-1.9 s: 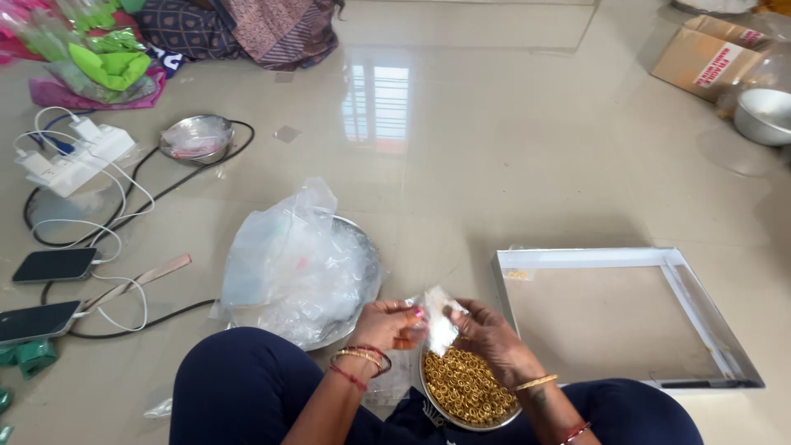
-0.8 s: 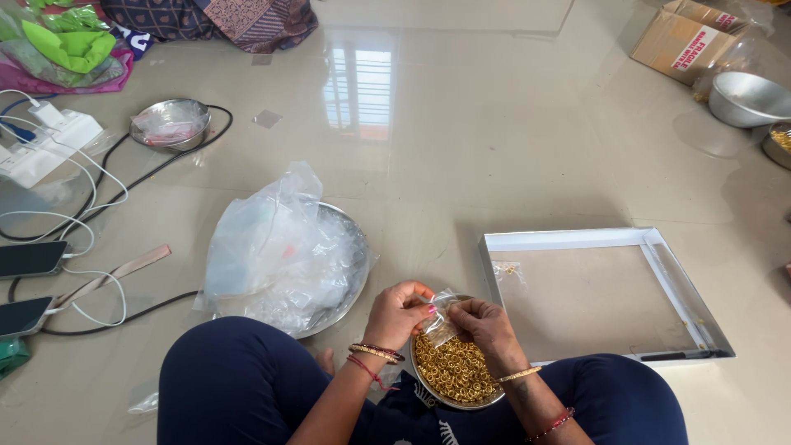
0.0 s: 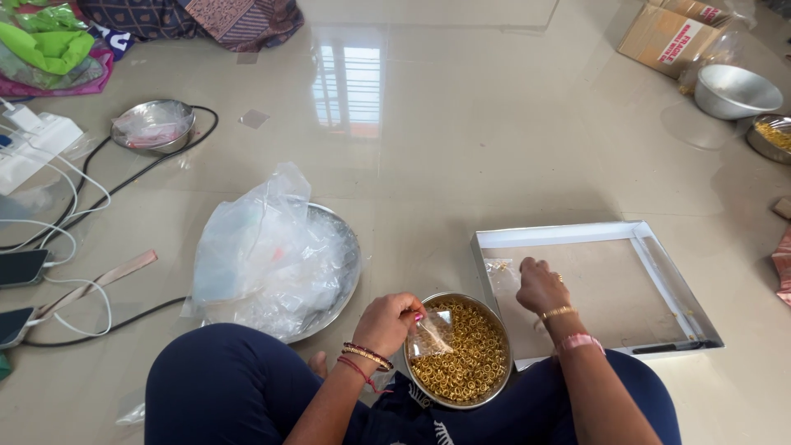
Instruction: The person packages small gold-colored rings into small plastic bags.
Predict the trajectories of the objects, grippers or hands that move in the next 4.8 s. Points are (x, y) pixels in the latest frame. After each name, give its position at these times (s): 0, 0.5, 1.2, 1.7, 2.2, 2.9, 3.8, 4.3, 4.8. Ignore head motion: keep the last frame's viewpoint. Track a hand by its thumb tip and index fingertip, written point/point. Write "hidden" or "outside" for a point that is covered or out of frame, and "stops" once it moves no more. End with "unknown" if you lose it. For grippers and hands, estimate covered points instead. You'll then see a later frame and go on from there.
small clear plastic bag with gold rings: (502, 271) (495, 253) (494, 238) stops
right hand: (521, 286)/(514, 270) (511, 261)/(513, 257) (509, 230)/(512, 234) (456, 324)/(460, 309) (463, 329)/(462, 322) (482, 318)/(464, 307) (481, 310)/(469, 308) (483, 310)/(470, 309) (477, 319)/(468, 313)

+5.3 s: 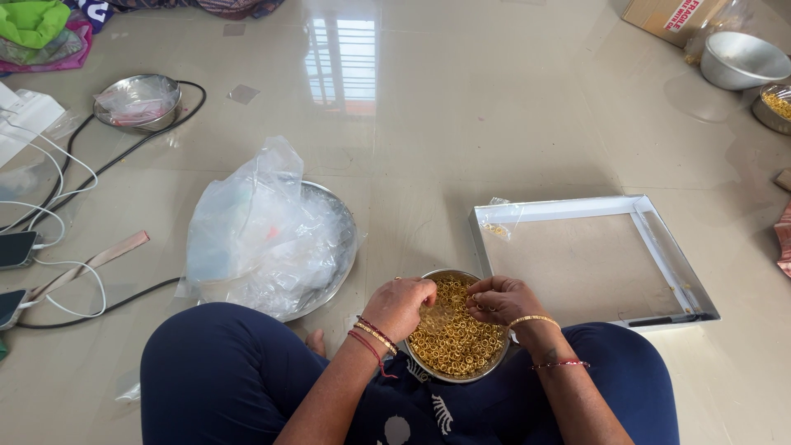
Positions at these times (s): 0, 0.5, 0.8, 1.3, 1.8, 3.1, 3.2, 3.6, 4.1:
small clear plastic bag: (436, 316) (436, 319) (436, 320) (449, 299) (502, 234) (494, 224) stops
small clear plastic bag: hidden hidden hidden hidden hidden hidden (286, 230) (371, 269) (395, 298)
pinch of small gold rings: (473, 304) (452, 298) hidden hidden hidden hidden hidden hidden hidden
left hand: (413, 305)/(426, 303) (415, 306)/(430, 305) (421, 308)/(440, 298) (430, 287)/(436, 289) (400, 259)/(402, 250) (299, 243)/(301, 244) (300, 229)/(306, 233) (353, 276)/(351, 274) (367, 301)/(362, 301)
right hand: (478, 295)/(471, 293) (457, 301)/(444, 293) (459, 300)/(444, 293) (448, 311)/(460, 285) (521, 229)/(519, 229) (495, 251)/(491, 247) (487, 255)/(483, 253) (439, 282)/(434, 277) (413, 301)/(415, 298)

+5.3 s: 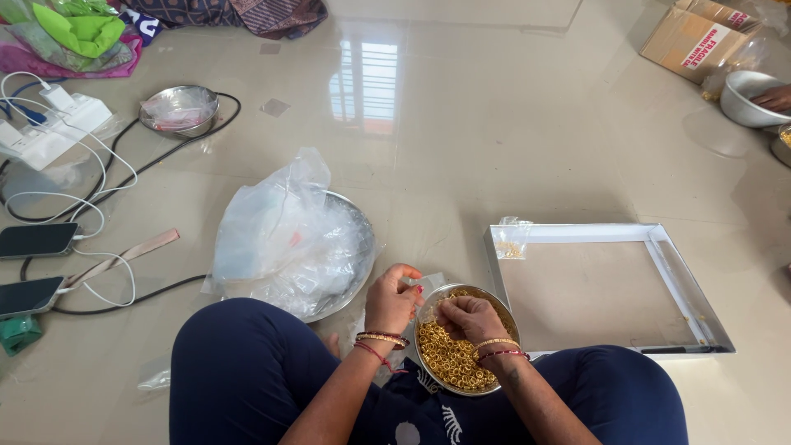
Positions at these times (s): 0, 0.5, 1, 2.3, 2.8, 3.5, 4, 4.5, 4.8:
small clear plastic bag: (430, 298) (430, 306) (433, 311) (440, 330) (437, 341) (441, 337) (440, 338) (446, 327) (448, 324)
left hand: (420, 286)/(420, 280) (423, 287)/(426, 273) (433, 295)/(434, 280) (437, 308)/(437, 307) (444, 315)/(446, 317) (444, 316)/(451, 312) (447, 316)/(450, 312) (448, 308)/(451, 303) (447, 305)/(453, 300)
right hand: (444, 301)/(442, 315) (443, 299)/(441, 310) (444, 301)/(440, 306) (480, 301)/(470, 309) (465, 318)/(452, 305) (466, 316)/(454, 304) (461, 312)/(456, 307) (467, 301)/(459, 297) (462, 300)/(458, 291)

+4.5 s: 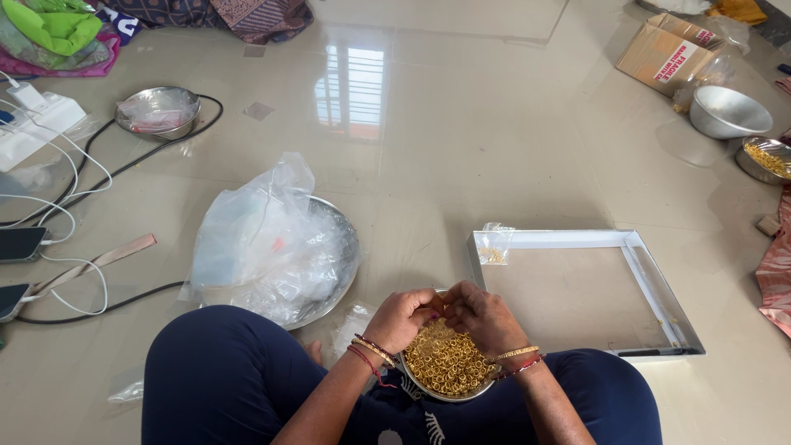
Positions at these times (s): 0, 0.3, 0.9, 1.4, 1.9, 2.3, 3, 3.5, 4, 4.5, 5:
small clear plastic bag: (434, 333) (436, 329) (434, 322) (494, 250) stops
small clear plastic bag: hidden hidden hidden hidden hidden (384, 293) (401, 294) (420, 302) (421, 298) (424, 330) (423, 342)
left hand: (435, 313)/(439, 309) (434, 310)/(441, 306) (434, 303)/(435, 299) (353, 266)/(346, 259) (357, 311)/(359, 311) (366, 303)/(361, 298) (388, 288)/(381, 299) (365, 321)/(356, 316) (404, 294)/(404, 301) (412, 315)/(400, 313) (414, 321)/(409, 319)
right hand: (454, 307)/(446, 302) (450, 306)/(445, 297) (445, 323)/(446, 312) (500, 261)/(500, 258) (501, 256)/(515, 248) (434, 347)/(447, 328) (448, 313)/(445, 325) (442, 309)/(442, 317) (440, 305)/(435, 316) (463, 305)/(456, 305) (468, 310)/(454, 303)

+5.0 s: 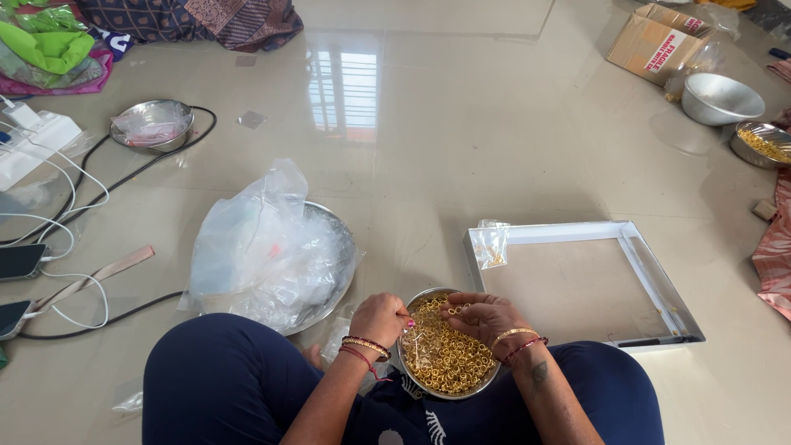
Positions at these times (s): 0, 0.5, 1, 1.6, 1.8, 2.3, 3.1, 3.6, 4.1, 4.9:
small clear plastic bag: (423, 340) (423, 343) (423, 345) (422, 346) (422, 349) (423, 357) (429, 359) (433, 343) (439, 327) (488, 258)
left hand: (412, 320)/(407, 318) (410, 320)/(407, 321) (413, 322)/(408, 321) (412, 322)/(408, 322) (412, 324)/(408, 322) (419, 338)/(409, 333) (427, 334)/(433, 333) (423, 317)/(435, 312) (427, 312)/(445, 300) (345, 312)/(341, 307)
right hand: (465, 307)/(452, 300) (473, 310)/(457, 307) (477, 310)/(455, 301) (465, 312)/(458, 308) (468, 309)/(462, 305) (431, 342)/(435, 337) (439, 345)/(449, 345) (441, 316)/(443, 310) (453, 306)/(448, 301) (500, 254)/(509, 250)

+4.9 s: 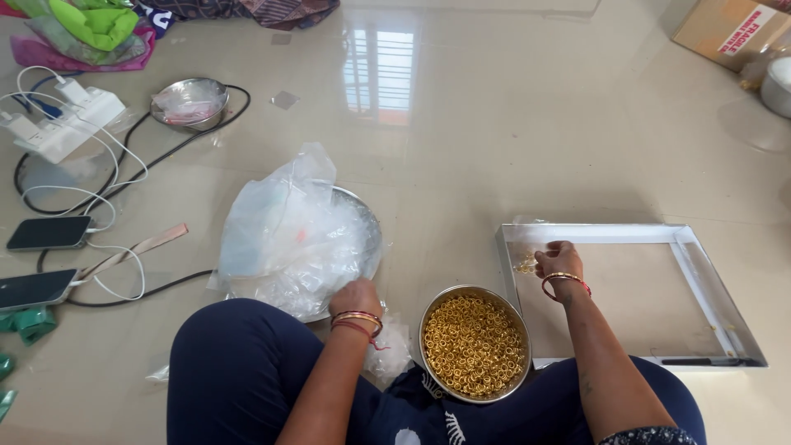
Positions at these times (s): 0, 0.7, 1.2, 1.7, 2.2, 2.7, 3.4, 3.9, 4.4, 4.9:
small clear plastic bag: hidden hidden (402, 286) (418, 281) (423, 284) (423, 285) (424, 285) (437, 295) (443, 300) (448, 304)
pinch of small gold rings: hidden hidden hidden (482, 336) (481, 332) (478, 332) (486, 335) (469, 316) (472, 306) (464, 310)
left hand: (370, 301)/(367, 296) (365, 298)/(367, 298) (388, 273)/(386, 278) (407, 270)/(406, 278) (411, 272)/(410, 280) (412, 274)/(411, 280) (412, 273)/(411, 280) (422, 283)/(420, 291) (429, 291)/(428, 301) (433, 294)/(437, 299)
right hand: (537, 251)/(547, 248) (509, 273)/(519, 263) (450, 352)/(462, 322) (491, 319)/(481, 321) (490, 315)/(479, 318) (482, 326)/(476, 317) (485, 319)/(478, 320) (482, 317)/(470, 303) (479, 316)/(467, 293) (470, 321)/(463, 295)

